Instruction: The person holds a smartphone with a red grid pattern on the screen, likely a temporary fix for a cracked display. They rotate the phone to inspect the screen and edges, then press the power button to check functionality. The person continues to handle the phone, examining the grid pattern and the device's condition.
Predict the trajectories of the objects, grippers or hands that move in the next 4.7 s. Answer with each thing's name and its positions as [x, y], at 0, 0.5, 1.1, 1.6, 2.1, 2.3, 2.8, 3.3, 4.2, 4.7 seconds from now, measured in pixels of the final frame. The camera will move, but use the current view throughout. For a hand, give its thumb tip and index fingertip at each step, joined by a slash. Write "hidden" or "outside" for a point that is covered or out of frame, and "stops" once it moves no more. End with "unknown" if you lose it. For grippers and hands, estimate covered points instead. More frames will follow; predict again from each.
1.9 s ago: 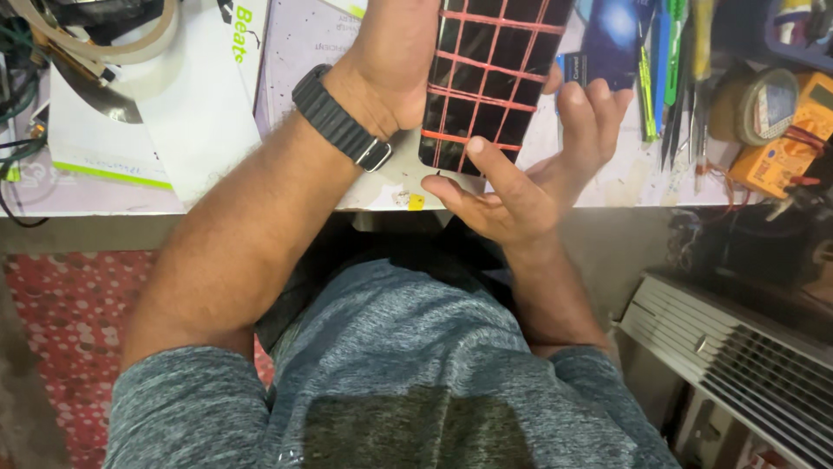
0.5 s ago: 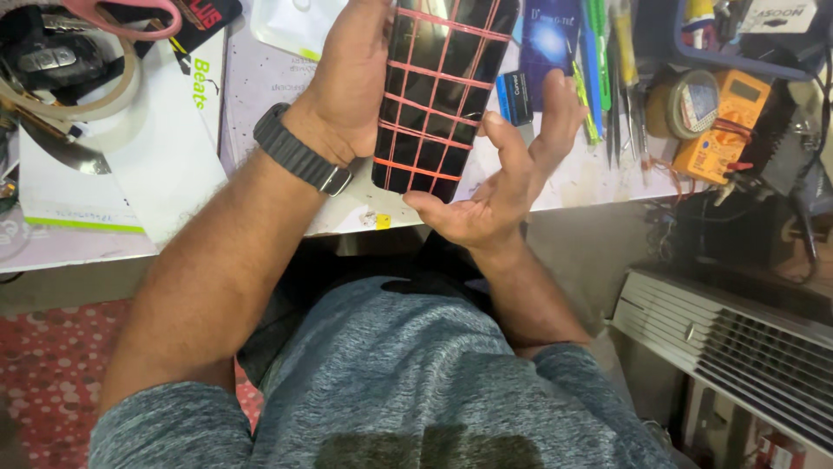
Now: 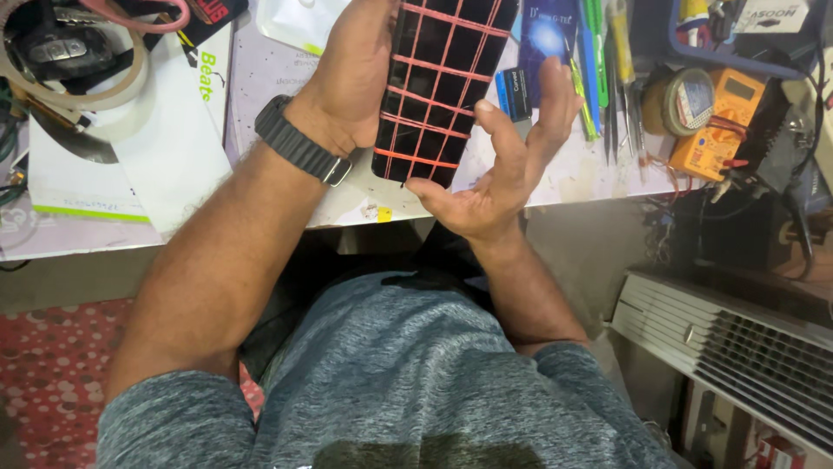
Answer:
blue smartphone wrapped in red rubber bands: [444, 81] [439, 73] [409, 36] [398, 43] [403, 46] [405, 49] [403, 49] [401, 47] [424, 33] [432, 34]
left hand: outside/[471, 24] outside/[475, 21] outside outside outside outside outside outside outside outside
right hand: [407, 185]/[480, 105] [390, 192]/[440, 125] [445, 120]/[459, 105] [427, 119]/[459, 123] [430, 115]/[478, 121] [431, 116]/[480, 120] [432, 114]/[480, 118] [436, 122]/[464, 135] [450, 110]/[493, 106] [450, 111]/[495, 104]

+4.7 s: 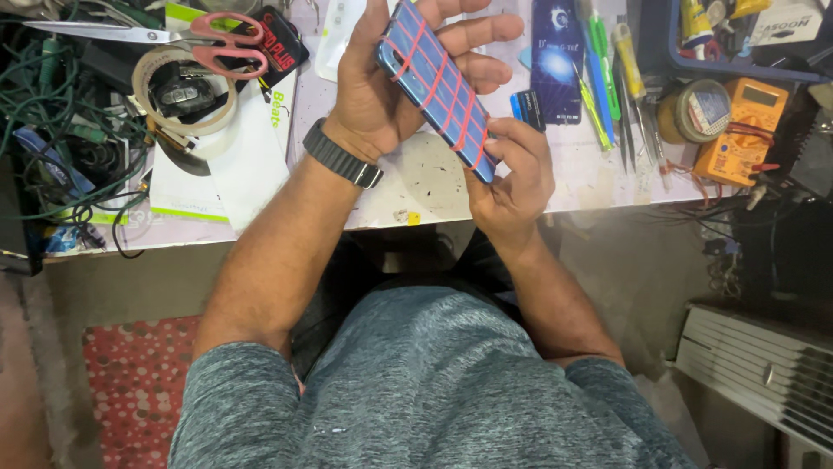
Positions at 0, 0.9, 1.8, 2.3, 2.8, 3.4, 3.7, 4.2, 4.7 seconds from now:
blue smartphone wrapped in red rubber bands: [437, 91] [441, 89] [450, 89] [456, 87] stops
left hand: [365, 2]/[480, 5] outside outside/[487, 2] outside/[478, 15] [389, 1]/[462, 35] [389, 4]/[478, 25] [389, 7]/[480, 26] [392, 6]/[476, 22] [396, 2]/[476, 27]

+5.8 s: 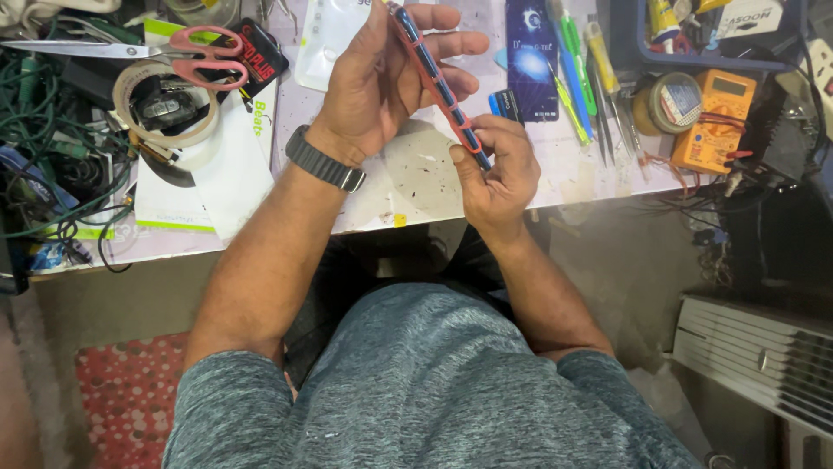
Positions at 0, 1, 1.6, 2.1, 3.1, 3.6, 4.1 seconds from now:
blue smartphone wrapped in red rubber bands: [440, 87] [421, 89] [416, 109] [422, 109] [426, 120] [428, 117] [428, 106]
left hand: [367, 3]/[449, 23] [355, 10]/[451, 39] [379, 30]/[448, 58] [387, 31]/[444, 62] [394, 52]/[438, 78] [390, 50]/[455, 77] [384, 36]/[454, 59]
right hand: [453, 146]/[479, 134] [448, 168]/[467, 106] [460, 128]/[455, 121] [459, 128]/[459, 128] [448, 141]/[455, 86] [428, 170]/[445, 108] [433, 170]/[445, 124]

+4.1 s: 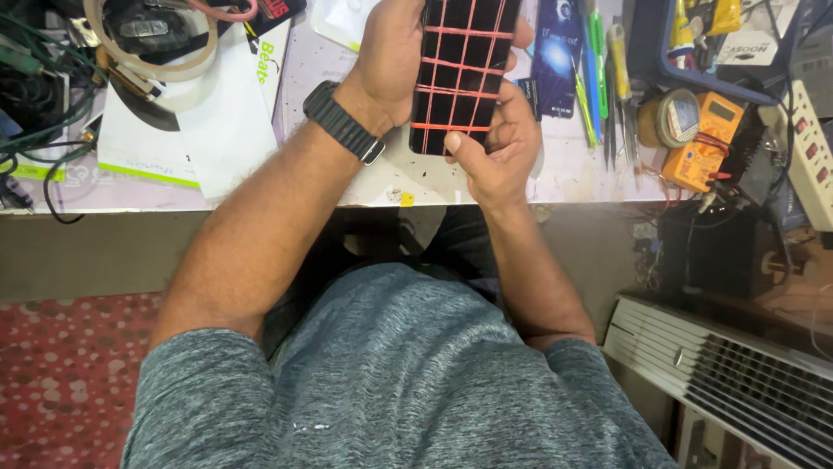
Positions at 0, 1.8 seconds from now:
blue smartphone wrapped in red rubber bands: [463, 63] [374, 96]
right hand: [453, 135]/[473, 87] [392, 115]/[390, 96]

